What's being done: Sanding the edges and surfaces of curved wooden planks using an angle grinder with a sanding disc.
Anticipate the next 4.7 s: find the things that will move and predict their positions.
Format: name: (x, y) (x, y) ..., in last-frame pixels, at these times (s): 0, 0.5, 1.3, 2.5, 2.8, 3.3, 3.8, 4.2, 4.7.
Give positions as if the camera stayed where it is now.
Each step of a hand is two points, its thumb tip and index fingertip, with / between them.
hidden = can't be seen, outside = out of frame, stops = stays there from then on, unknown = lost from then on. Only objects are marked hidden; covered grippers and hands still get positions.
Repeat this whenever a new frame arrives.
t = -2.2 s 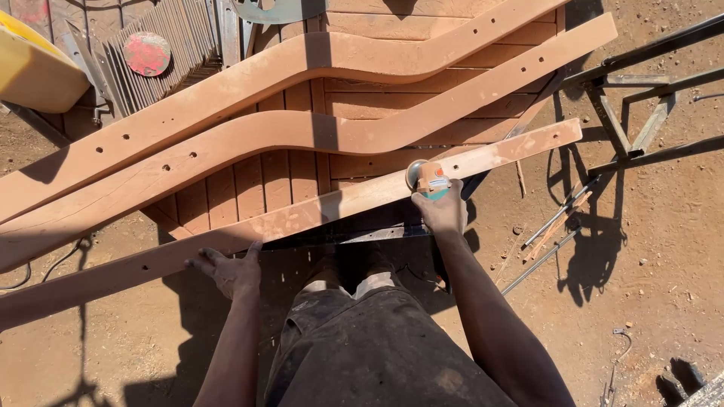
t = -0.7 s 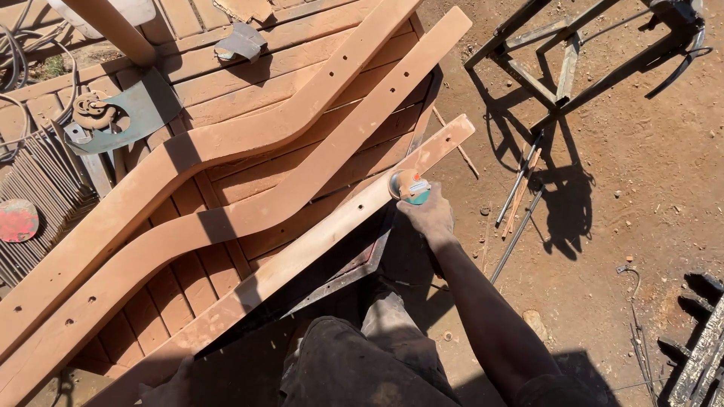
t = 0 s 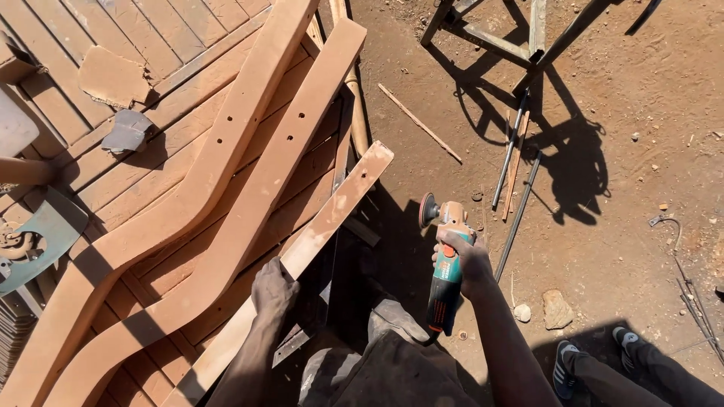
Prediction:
teal and orange angle grinder: (448, 262) (468, 272) (461, 194) (446, 182) (433, 168) (440, 174) (464, 193) (426, 170) (488, 209)
straight wooden plank: (204, 373) (231, 333) (201, 360) (195, 355) (195, 355) (195, 352) (195, 355) (199, 353) (200, 363)
left hand: (298, 285)/(279, 260) (287, 284)/(285, 260) (353, 208)/(313, 208) (364, 210)/(320, 216) (364, 209)/(320, 215) (363, 211)/(319, 215) (362, 212)/(318, 217) (368, 213)/(318, 214) (335, 251)/(313, 227)
right hand: (437, 234)/(441, 239) (464, 232)/(464, 239) (431, 174)/(451, 171) (415, 173)/(442, 161) (405, 165)/(431, 148) (411, 172)/(436, 158) (431, 183)/(458, 169) (401, 166)/(424, 151) (460, 190)/(477, 186)

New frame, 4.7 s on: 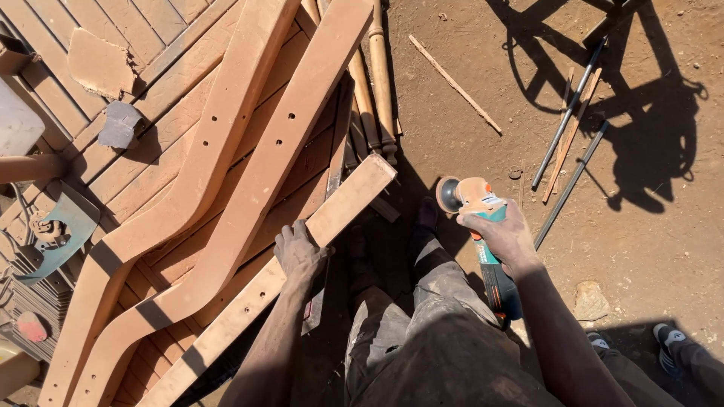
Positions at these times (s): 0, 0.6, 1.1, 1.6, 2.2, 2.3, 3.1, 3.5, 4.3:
teal and orange angle grinder: (489, 243) (490, 240) (448, 196) (409, 167) (402, 154) (400, 147) (412, 162) (417, 151) (412, 138)
straight wooden plank: (187, 370) (200, 361) (195, 354) (183, 361) (182, 358) (182, 357) (185, 354) stops
left hand: (327, 256)/(305, 230) (318, 236)/(299, 216) (341, 208)/(311, 204) stops
right hand: (455, 220)/(482, 209) (467, 213)/(483, 204) (416, 192)/(442, 169) (388, 181)/(420, 151) (380, 171)/(411, 142) (380, 164)/(410, 136) (392, 178)/(415, 145) (397, 172)/(417, 138) (395, 160)/(416, 127)

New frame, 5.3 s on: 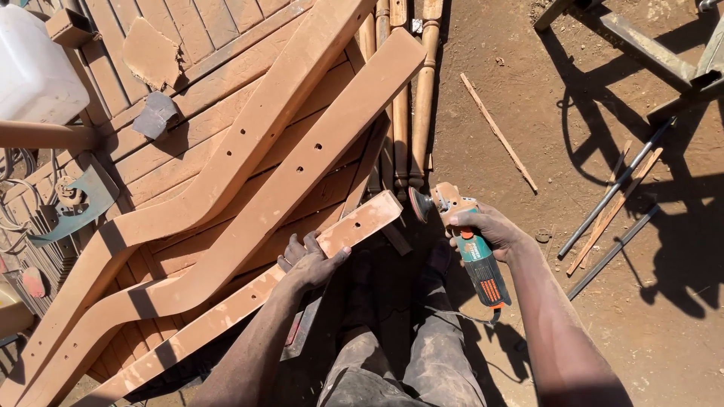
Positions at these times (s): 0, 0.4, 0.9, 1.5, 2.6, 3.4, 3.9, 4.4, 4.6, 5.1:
teal and orange angle grinder: (472, 242) (462, 229) (462, 225) (466, 233) (470, 230) (461, 227) (461, 232) (492, 287) (502, 314) (429, 392)
straight wooden plank: (158, 360) (176, 353) (186, 343) (192, 339) (192, 335) (186, 340) (178, 343) (147, 372) (127, 386) (141, 375)
left hand: (349, 249)/(316, 235) (349, 251)/(316, 236) (349, 252)/(315, 239) (350, 251)/(315, 237) (347, 253)/(315, 239) (351, 251)/(317, 238) (350, 251)/(317, 239) (353, 251)/(321, 236) (350, 248)/(324, 234) (262, 308)/(246, 290)
right hand: (448, 222)/(448, 213) (436, 210)/(436, 200) (437, 208)/(439, 202) (440, 217)/(442, 209) (444, 217)/(447, 207) (436, 210)/(436, 200) (437, 216)/(441, 206) (481, 257)/(473, 258) (499, 286)/(483, 284) (433, 374)/(424, 356)

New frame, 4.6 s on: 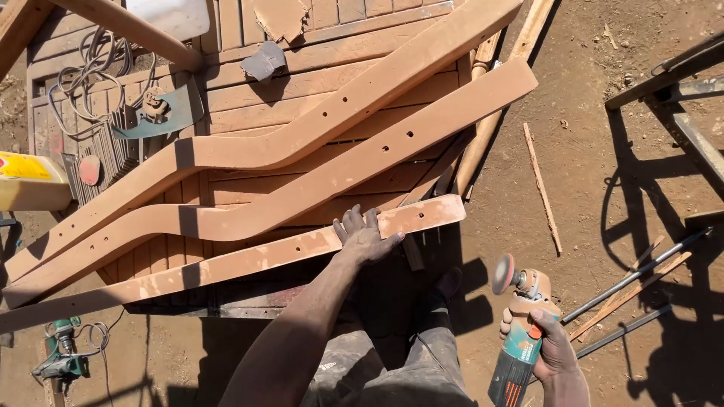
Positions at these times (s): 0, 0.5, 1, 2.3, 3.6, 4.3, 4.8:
teal and orange angle grinder: (524, 337) (452, 377) (337, 399) outside outside outside outside
straight wooden plank: (170, 282) (162, 284) (184, 278) (184, 297) (182, 289) (245, 321) (214, 242)
left hand: (402, 232)/(377, 213) (295, 261)/(286, 240) (212, 285)/(190, 264) (202, 307)/(213, 270) (206, 295)/(206, 262) (259, 328)/(270, 293) (234, 256)/(230, 217)
right hand: (530, 310)/(512, 306) (467, 358)/(456, 343) (330, 381)/(349, 343) outside/(345, 393) outside/(384, 393) outside/(479, 382) unknown

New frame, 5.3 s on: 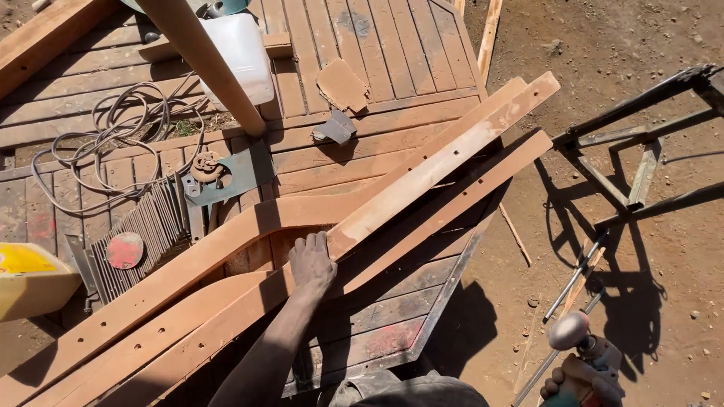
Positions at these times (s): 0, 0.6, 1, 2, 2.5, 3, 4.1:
teal and orange angle grinder: (579, 379) (549, 393) (543, 400) (580, 400) (556, 357) (533, 383) outside
straight wooden plank: (311, 260) (284, 277) (274, 246) (279, 249) (269, 245) (257, 221) (257, 221)
curved wooden plank: (277, 285) (277, 285) (277, 285) (285, 287) (281, 284) (281, 284) (287, 343)
left hand: (331, 262)/(322, 232) (249, 315)/(240, 288) (243, 289)/(231, 252) (297, 288)/(266, 285) (164, 291)/(170, 312) (215, 263)/(183, 290) outside
right hand: (603, 372)/(590, 346) (568, 366)/(566, 345) (562, 379)/(552, 350) (584, 389)/(578, 402) (611, 319)/(590, 328) (553, 379)/(550, 341) (507, 400)/(493, 382)

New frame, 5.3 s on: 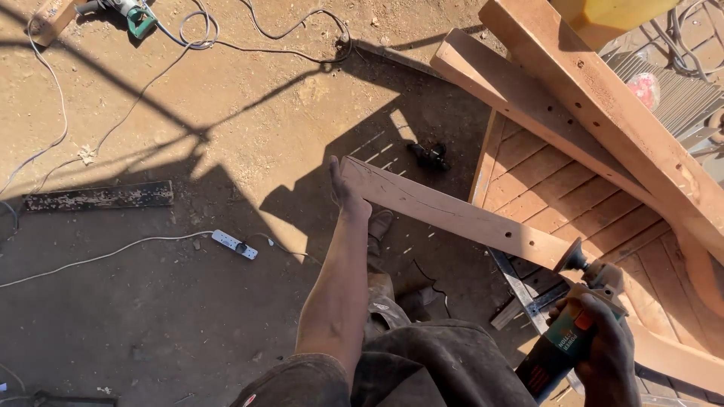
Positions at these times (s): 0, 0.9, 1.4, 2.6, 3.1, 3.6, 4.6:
teal and orange angle grinder: (569, 328) (403, 200) (370, 194) (606, 306) (663, 383) outside (677, 352)
curved wooden plank: (611, 300) (543, 269) (536, 266) (557, 267) (603, 291) (604, 294) (581, 288)
left hand: (332, 158)/(343, 156) (333, 190)/(341, 194) (335, 189)/(340, 195) (313, 182)/(326, 185) (329, 182)/(341, 180) (395, 176)/(370, 204) (459, 194)/(420, 202)
right hand: (579, 297)/(572, 296) (364, 216)/(407, 185) (337, 209)/(377, 176) (569, 282)/(610, 287) (651, 334)/(665, 348) outside (657, 332)/(671, 344)

